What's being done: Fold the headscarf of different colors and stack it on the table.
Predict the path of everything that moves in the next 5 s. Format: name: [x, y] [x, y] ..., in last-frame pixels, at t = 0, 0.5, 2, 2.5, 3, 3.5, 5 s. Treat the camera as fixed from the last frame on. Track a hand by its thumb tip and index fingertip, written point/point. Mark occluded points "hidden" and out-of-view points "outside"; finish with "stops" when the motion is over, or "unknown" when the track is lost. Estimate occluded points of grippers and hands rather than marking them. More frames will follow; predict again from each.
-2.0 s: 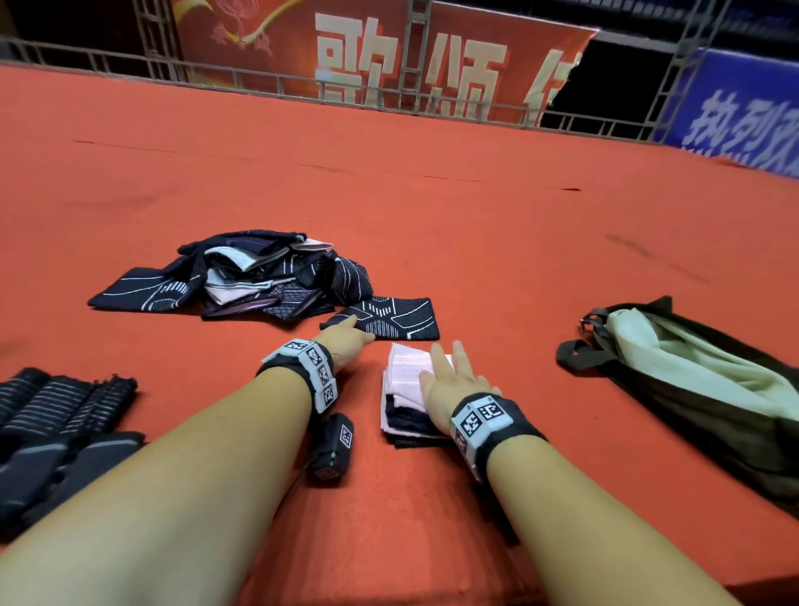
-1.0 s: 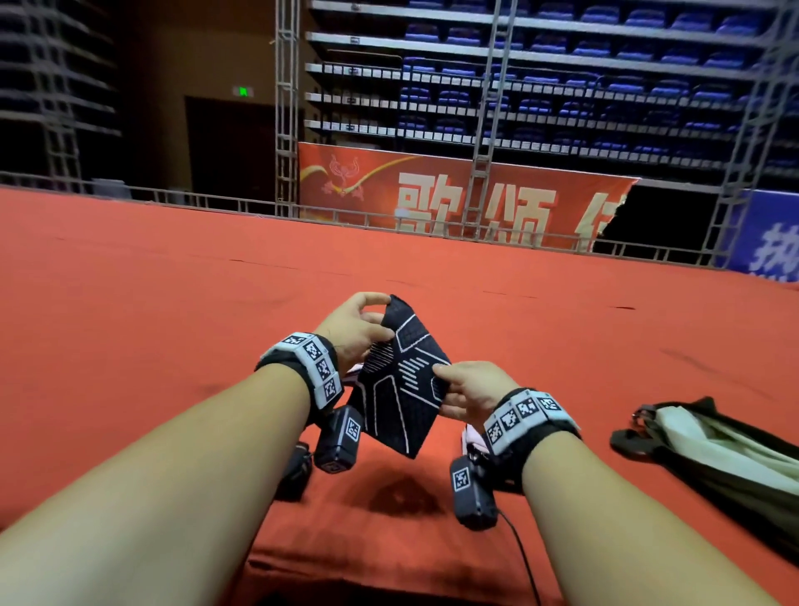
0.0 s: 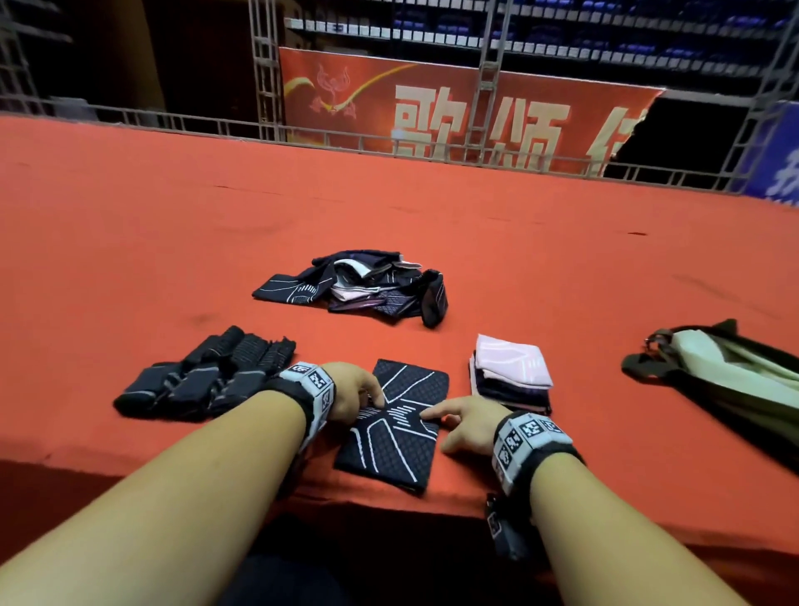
black headscarf with white lines: [397, 421] [398, 422] [419, 388] [417, 388] [413, 392] [416, 389] [527, 319]
left hand: [343, 411]/[377, 412] [363, 410]/[380, 407] [414, 395]/[399, 364] [418, 399]/[400, 367] [418, 400]/[401, 368] [418, 400]/[400, 367] [493, 314]/[480, 314]
right hand: [443, 452]/[420, 420] [446, 422]/[445, 424] [443, 387]/[450, 388] [443, 368]/[443, 372] [429, 378]/[431, 382] [442, 397]/[428, 385] [524, 326]/[520, 336]

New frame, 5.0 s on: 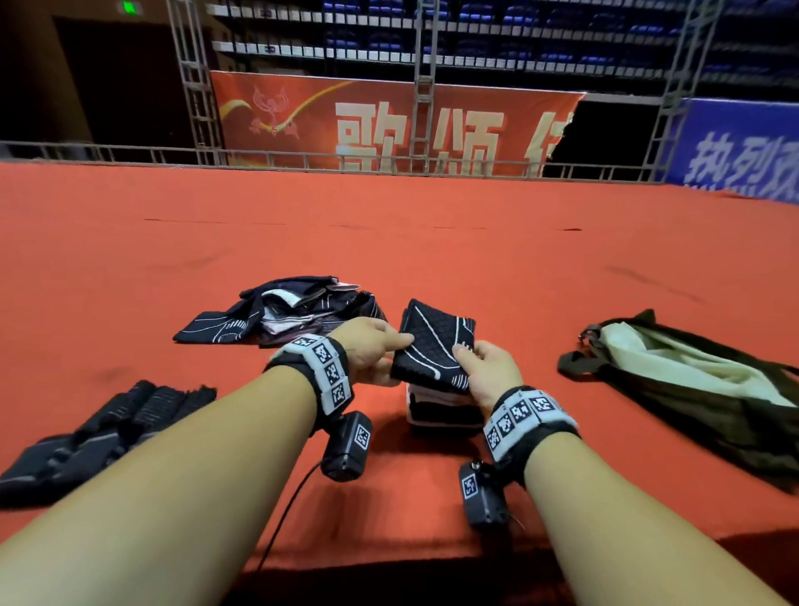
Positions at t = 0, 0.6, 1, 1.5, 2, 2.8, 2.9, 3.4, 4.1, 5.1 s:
black headscarf with white lines: [433, 346] [449, 380] [446, 390] [451, 376] stops
black headscarf with white lines: [368, 307] [368, 307] [368, 307] [368, 307] [368, 307] [368, 307] [367, 308] [367, 314] [342, 326] [338, 421]
left hand: [415, 337]/[401, 340] [444, 358]/[432, 343] [445, 380]/[426, 354] [445, 382]/[429, 359] [406, 393]/[386, 368] [337, 426]/[318, 374] [338, 427]/[319, 374] [336, 426]/[319, 371] [321, 320]/[327, 315] [298, 456]/[292, 445]
right hand: [449, 345]/[447, 355] [466, 363]/[461, 361] [457, 366]/[456, 354] [436, 364]/[442, 355] [436, 371]/[449, 359] [353, 343]/[355, 313] [346, 341]/[355, 311] [375, 301]/[370, 289] [384, 288]/[400, 262] [364, 435]/[369, 426]

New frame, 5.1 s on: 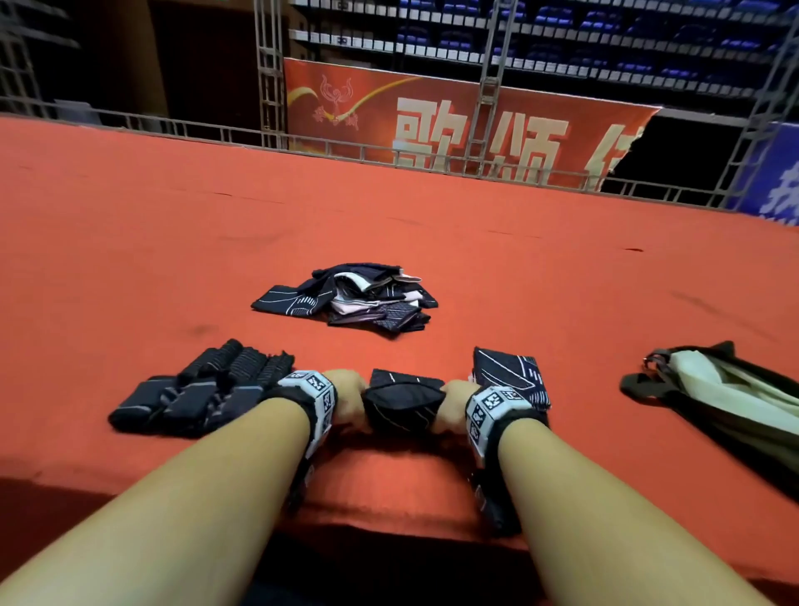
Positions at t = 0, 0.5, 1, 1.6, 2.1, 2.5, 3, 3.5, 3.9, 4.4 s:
black headscarf with white lines: [403, 402] [405, 394] [422, 397] [410, 397] [407, 397] [411, 398] [417, 399] [414, 405] [412, 356] [520, 333]
left hand: [368, 428]/[362, 418] [379, 396]/[366, 396] [410, 400]/[411, 375] [420, 406]/[410, 378] [417, 407]/[409, 376] unknown
right hand: [431, 419]/[434, 412] [428, 397]/[430, 398] [437, 401]/[439, 406] [425, 369]/[428, 360] [401, 352]/[411, 370] unknown

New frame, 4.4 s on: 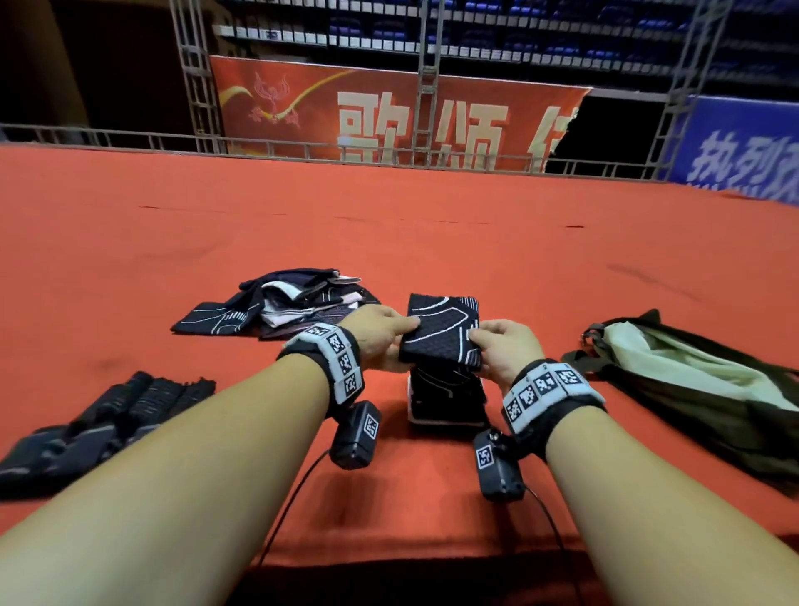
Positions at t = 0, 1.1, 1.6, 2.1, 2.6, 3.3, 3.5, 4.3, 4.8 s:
black headscarf with white lines: [442, 331] [441, 378] stops
dark headscarf with lilac lattice pattern: [334, 323] [334, 323] [334, 323] [334, 323] [334, 323] [334, 329] [333, 324] [366, 304] [343, 412]
left hand: [421, 323]/[412, 327] [445, 379]/[441, 354] [450, 379]/[440, 365] [449, 378]/[441, 354] [330, 337]/[313, 325] [299, 363]/[297, 343] [299, 359]/[295, 341] [343, 300]/[356, 297] [292, 401]/[302, 399]
right hand: [466, 335]/[465, 333] [452, 366]/[458, 349] [449, 365]/[457, 348] [449, 368]/[457, 348] [408, 331]/[410, 328] [315, 348]/[322, 325] [331, 341]/[323, 319] [387, 265]/[418, 250] [369, 415]/[356, 392]

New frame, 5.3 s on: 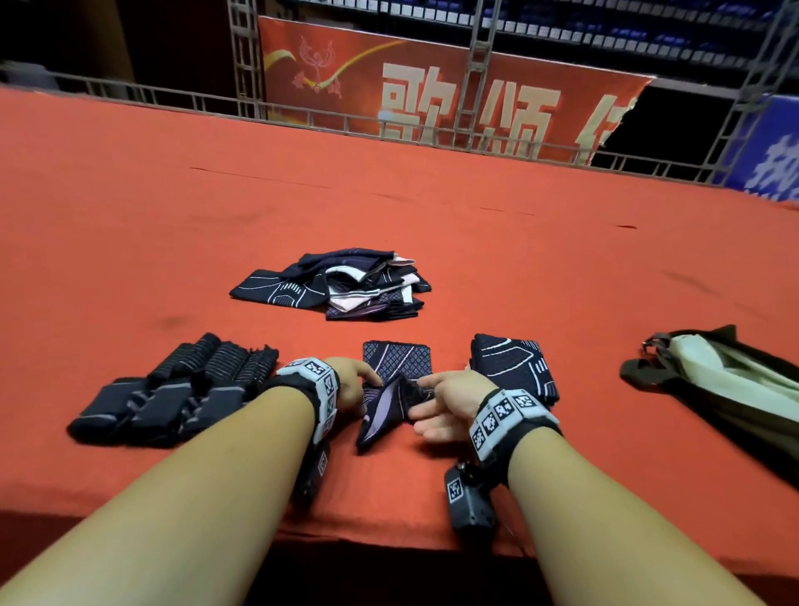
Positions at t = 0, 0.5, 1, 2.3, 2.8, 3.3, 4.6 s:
dark headscarf with lilac lattice pattern: [393, 390] [395, 367] [393, 368] [387, 367] [401, 369] [399, 377] [517, 313]
left hand: [364, 408]/[379, 386] [376, 376]/[366, 391] [371, 368]/[362, 380] [409, 377]/[389, 353] [410, 380]/[388, 353] [397, 356]/[383, 345] [504, 310]/[504, 317]
right hand: [446, 403]/[422, 390] [415, 371]/[417, 381] [415, 378]/[420, 391] [407, 355]/[406, 353] [416, 359]/[416, 356] [423, 359]/[424, 361] [530, 301]/[527, 325]

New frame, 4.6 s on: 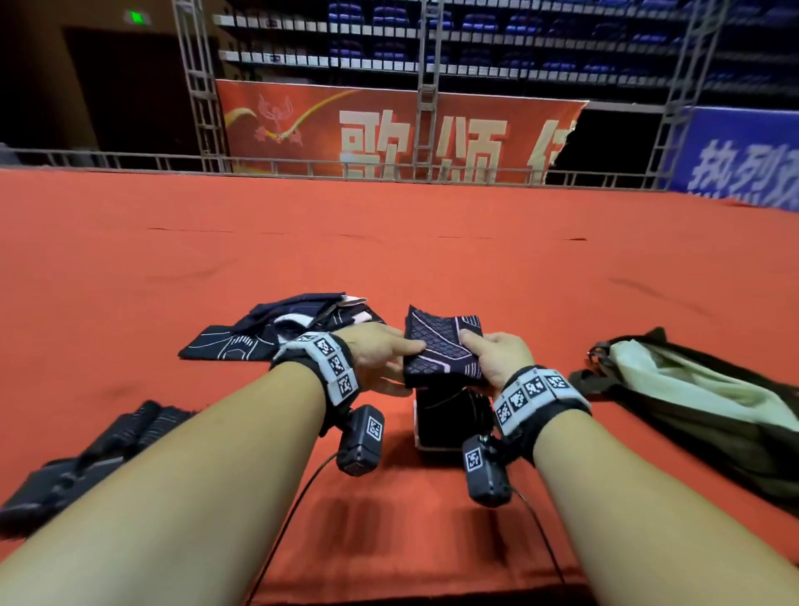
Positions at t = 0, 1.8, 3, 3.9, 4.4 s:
dark headscarf with lilac lattice pattern: [442, 346] [449, 388] stops
navy headscarf with purple lines: [293, 309] [293, 309] [290, 307] [314, 288] [341, 335]
left hand: [428, 346]/[429, 352] [435, 396]/[440, 377] [311, 333]/[304, 327] [278, 271]/[302, 256] [286, 305]/[306, 288]
right hand: [455, 333]/[456, 356] [449, 386]/[453, 367] [319, 371]/[333, 346] [335, 325]/[350, 320] [355, 331]/[347, 327]

